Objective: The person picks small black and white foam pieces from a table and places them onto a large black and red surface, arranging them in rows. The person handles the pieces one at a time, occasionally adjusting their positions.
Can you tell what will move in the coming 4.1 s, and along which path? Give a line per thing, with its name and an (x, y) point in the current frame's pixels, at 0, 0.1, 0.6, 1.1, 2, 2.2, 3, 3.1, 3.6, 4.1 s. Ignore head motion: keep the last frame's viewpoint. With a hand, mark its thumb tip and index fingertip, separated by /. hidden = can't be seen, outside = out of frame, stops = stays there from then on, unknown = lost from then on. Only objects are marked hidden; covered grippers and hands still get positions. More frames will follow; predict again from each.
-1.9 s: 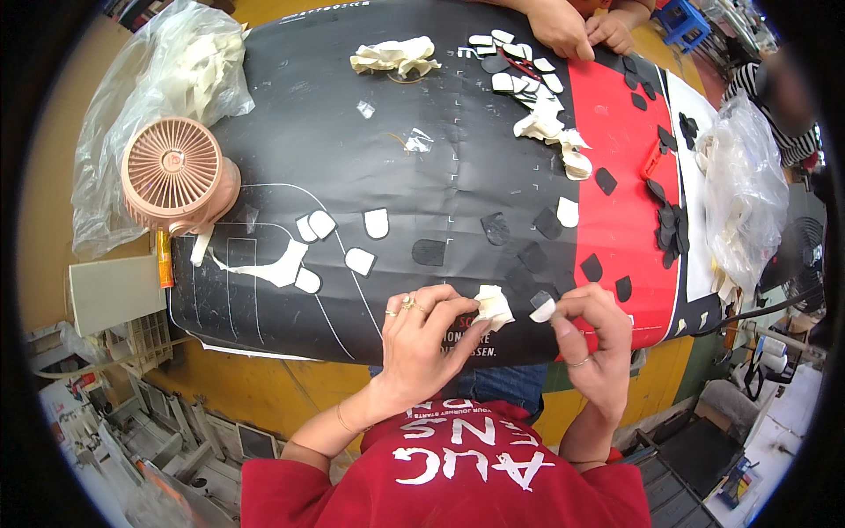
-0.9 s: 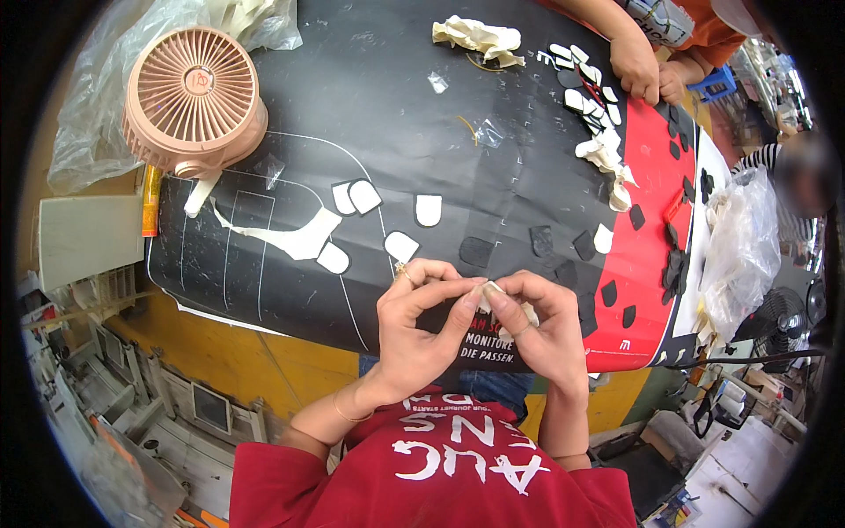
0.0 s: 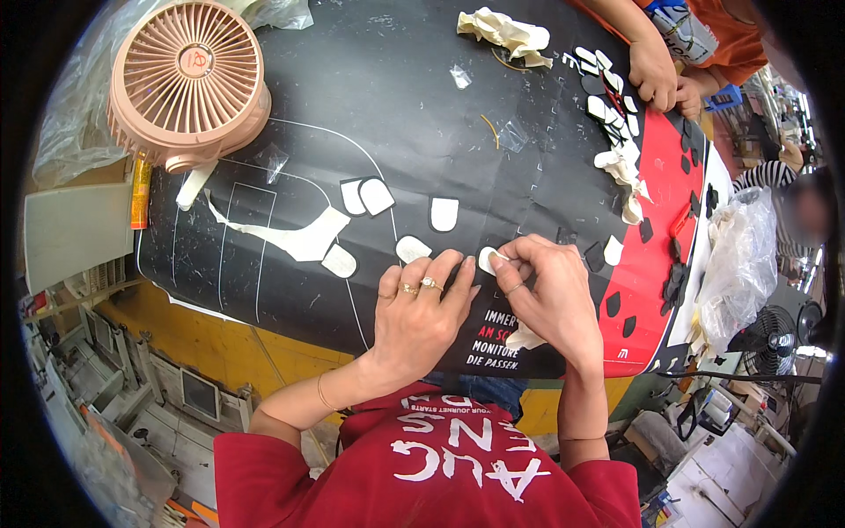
white foam piece: (488, 260) (489, 260) (489, 259) (488, 259) (487, 256) (485, 254) (475, 282) (474, 283) (506, 298) (517, 285)
black foam piece: hidden hidden hidden hidden (488, 257) (487, 256) (480, 280) (477, 283) (509, 297) (521, 283)
left hand: (463, 292)/(468, 263) (463, 293)/(468, 263) (461, 291)/(476, 256) (460, 290)/(474, 257) (457, 286)/(470, 254) (460, 287)/(473, 254) (466, 292)/(467, 265) (471, 291)/(464, 263) (497, 302)/(495, 278) (493, 316)/(518, 295)
right hand: (497, 261)/(506, 263) (497, 261)/(506, 263) (495, 263)/(506, 268) (501, 259)/(514, 268) (490, 293)/(515, 252) (512, 284)/(526, 254) (498, 299)/(506, 279) (507, 308)/(513, 290) (527, 320)/(526, 309) (523, 320)/(529, 307)

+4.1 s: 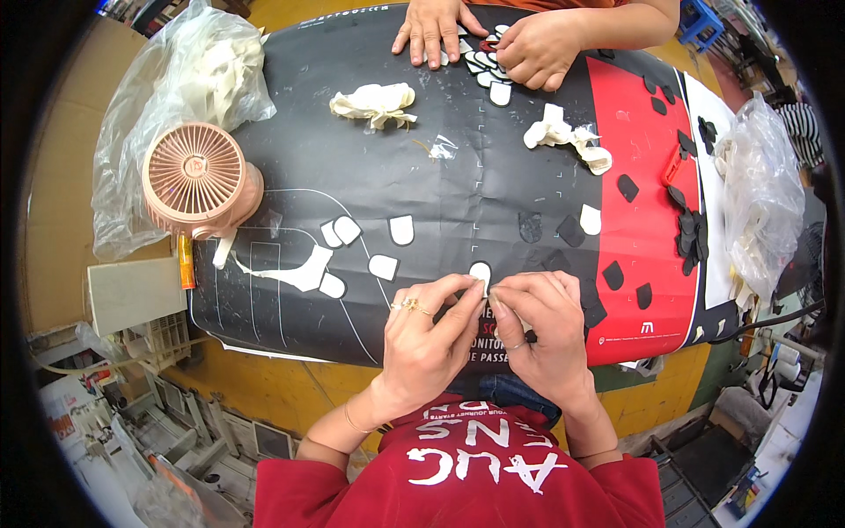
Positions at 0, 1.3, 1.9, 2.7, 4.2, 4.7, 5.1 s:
white foam piece: (481, 276) (403, 264) (453, 277) (434, 272) (435, 230) (439, 234) (444, 237)
black foam piece: (481, 273) (464, 267) (456, 244) (456, 244) hidden hidden hidden
left hand: (471, 311)/(479, 284) (391, 272)/(399, 264) (448, 308)/(446, 279) (452, 290)/(449, 268) (446, 290)/(450, 249) stops
right hand: (496, 308)/(496, 294) (485, 285)/(491, 269) (478, 301)/(476, 273) (479, 273)/(478, 262) (469, 252)/(488, 230) (472, 249)/(495, 209) (479, 244)/(490, 221)

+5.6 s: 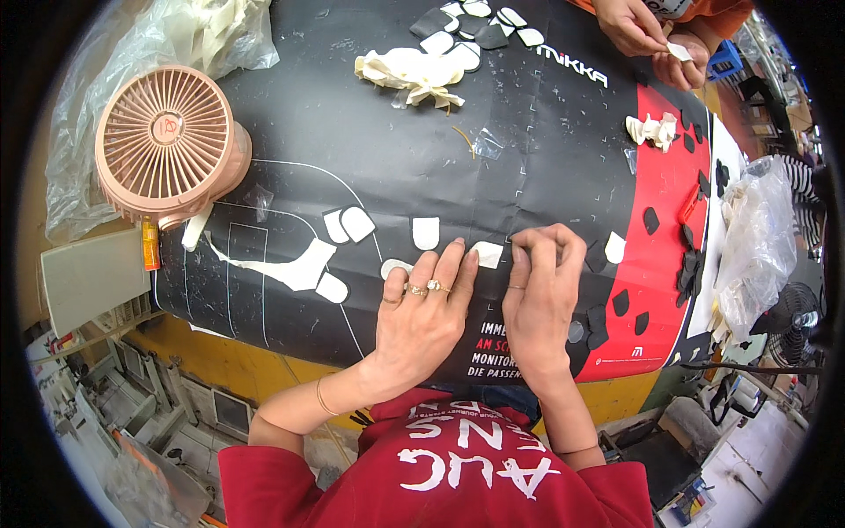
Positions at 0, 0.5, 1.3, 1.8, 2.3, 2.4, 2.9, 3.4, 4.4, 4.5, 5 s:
white foam piece: (487, 255) (487, 250) (372, 222) stops
black foam piece: (487, 256) (487, 252) (372, 224) stops
white foam piece: (615, 247) (615, 247) (615, 247) (615, 247) (610, 273) (614, 298) (618, 301) (565, 296) (514, 251) (510, 247) (506, 246)
left hand: (449, 295)/(468, 256) (447, 293)/(465, 255) (400, 273)/(360, 212) (541, 304)/(554, 278) (584, 296)/(592, 268) (596, 303)/(598, 277) (563, 306)/(572, 271) (539, 302)/(545, 285) (453, 280)/(480, 247) stops
right hand: (510, 260)/(518, 231) (475, 293)/(493, 241) (585, 310)/(597, 298) (610, 258)/(630, 229) (608, 279)/(621, 276) (603, 300)/(619, 296) (618, 303)/(630, 295) (567, 307)/(581, 278) (522, 246)/(535, 218) (516, 240)/(530, 210) (513, 238)/(533, 212)

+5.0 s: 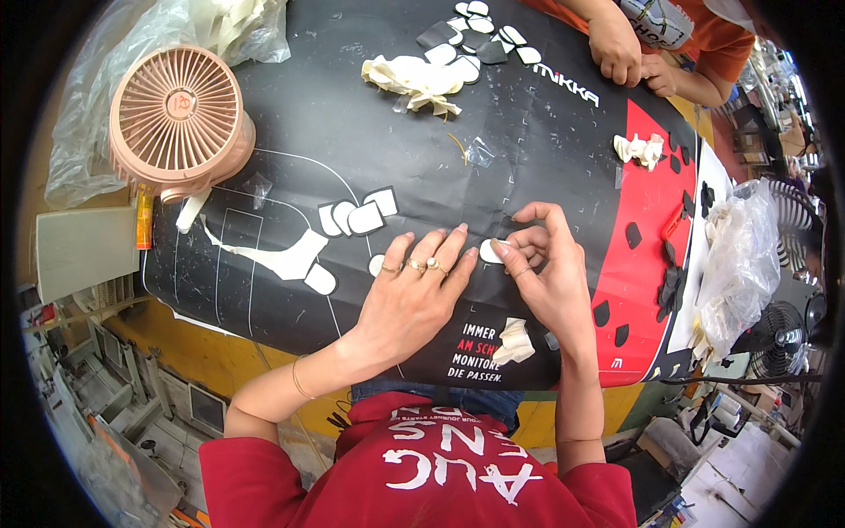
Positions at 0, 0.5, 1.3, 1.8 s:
right hand: (499, 244)/(519, 220) (500, 245)/(520, 221) (504, 244)/(523, 220) (487, 273)/(507, 234)

